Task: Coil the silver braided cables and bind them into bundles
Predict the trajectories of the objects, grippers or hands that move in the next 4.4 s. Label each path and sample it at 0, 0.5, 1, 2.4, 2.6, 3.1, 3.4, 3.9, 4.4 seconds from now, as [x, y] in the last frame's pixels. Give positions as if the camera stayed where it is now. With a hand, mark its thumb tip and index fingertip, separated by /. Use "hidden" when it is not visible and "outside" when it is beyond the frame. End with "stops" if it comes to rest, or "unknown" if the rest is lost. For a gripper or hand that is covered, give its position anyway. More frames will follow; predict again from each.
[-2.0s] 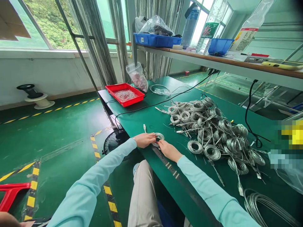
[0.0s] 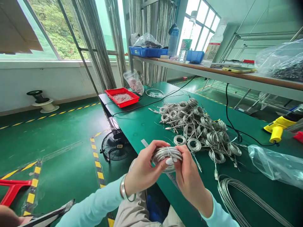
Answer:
coiled silver braided cable: [167, 158] [175, 178] [182, 183] [191, 203] [193, 210] [189, 195] [188, 195] [194, 200] [174, 174]
left hand: [171, 159]/[168, 150] [186, 184]/[190, 173] [189, 191]/[196, 180] outside outside [195, 217]/[205, 210] [196, 218]/[202, 207] [188, 212]/[200, 222] [187, 210]/[187, 211]
right hand: [177, 159]/[172, 153] [200, 189]/[195, 174] [210, 184]/[206, 182] [206, 221]/[211, 212] [209, 216]/[216, 217] [215, 218]/[207, 203] [218, 210]/[207, 202] [216, 214]/[213, 214] [198, 189]/[215, 212]

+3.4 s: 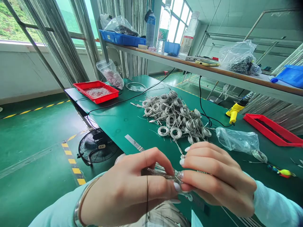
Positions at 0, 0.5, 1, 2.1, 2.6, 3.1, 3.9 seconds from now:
coiled silver braided cable: [166, 175] [171, 178] [154, 161] [166, 165] [167, 164] [162, 144] [172, 158]
left hand: [173, 193]/[178, 182] [167, 190]/[176, 195] [165, 189]/[166, 190] [171, 172]/[173, 168] [176, 167]/[177, 160] [171, 148]/[171, 143] [185, 168]/[187, 172]
right hand: [189, 180]/[181, 177] [188, 184]/[187, 185] [175, 169]/[189, 183] [185, 171]/[180, 170] [185, 158]/[180, 158] [177, 142]/[173, 143] [198, 169]/[191, 169]

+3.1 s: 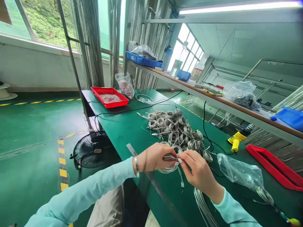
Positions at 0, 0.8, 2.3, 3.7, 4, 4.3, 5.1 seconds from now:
coiled silver braided cable: [168, 159] [182, 173] [167, 159] [134, 141] stops
left hand: [177, 165]/[176, 159] [194, 184]/[196, 189] [182, 176]/[178, 181] [122, 137]/[122, 136] [118, 139]/[120, 136] [126, 142]/[132, 141] [131, 143]/[132, 143]
right hand: [182, 159]/[178, 160] [205, 188]/[198, 187] [184, 167]/[183, 173] [134, 145]/[133, 143] [130, 146]/[129, 145] [131, 148]/[129, 146] [139, 160]/[139, 159]

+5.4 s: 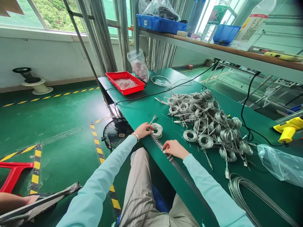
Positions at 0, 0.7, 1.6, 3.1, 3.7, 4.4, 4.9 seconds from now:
coiled silver braided cable: [156, 131] [156, 129] [153, 128] [156, 128] [171, 141] [205, 173] [213, 186]
left hand: [153, 131]/[153, 130] [153, 139]/[155, 136] [146, 126]/[144, 128] [152, 135]/[154, 132] [169, 144]/[169, 140] [213, 170]/[198, 163] [224, 179]/[205, 171]
right hand: [165, 152]/[164, 150] [168, 146]/[168, 146] [156, 127]/[156, 131] [165, 152]/[165, 151] [173, 145]/[171, 132] [224, 167]/[216, 163] [236, 174]/[223, 175]

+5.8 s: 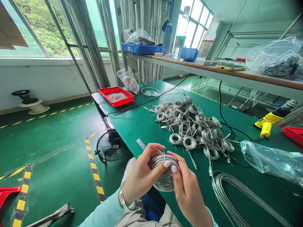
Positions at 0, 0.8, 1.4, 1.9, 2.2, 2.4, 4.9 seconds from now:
coiled silver braided cable: [164, 172] [171, 179] [173, 185] [135, 168] [122, 171] [125, 166] [148, 166]
left hand: [168, 161]/[163, 151] [171, 169]/[161, 168] [174, 174]/[177, 163] [136, 157]/[137, 154] [120, 159]/[123, 156] [124, 153]/[128, 151] [153, 158]/[150, 164]
right hand: [174, 167]/[169, 153] [179, 179]/[173, 159] [177, 182]/[177, 168] [169, 142]/[167, 139] [168, 139]/[167, 141] [167, 140]/[167, 139] [164, 190]/[158, 194]

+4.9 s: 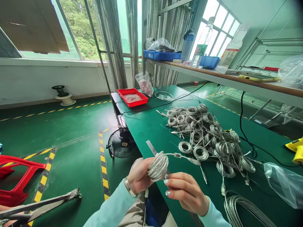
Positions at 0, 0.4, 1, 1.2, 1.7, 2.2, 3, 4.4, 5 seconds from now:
coiled silver braided cable: [158, 166] [160, 168] [162, 175] [162, 172] [165, 160] [162, 163] [166, 162] [162, 170] [165, 174]
left hand: [164, 160]/[161, 165] [167, 160]/[165, 166] [169, 165]/[170, 164] [160, 153]/[165, 160] [156, 152]/[156, 149] [162, 150]/[165, 156] [165, 165]/[170, 150] [169, 166]/[170, 160] [171, 179]/[173, 161]
right hand: [174, 193]/[168, 196] [169, 183]/[163, 184] [168, 180]/[164, 190] [170, 178]/[165, 187] [171, 167]/[168, 173] [169, 171]/[164, 176] [172, 172]/[168, 173] [176, 165]/[173, 155] [176, 160]/[172, 162]

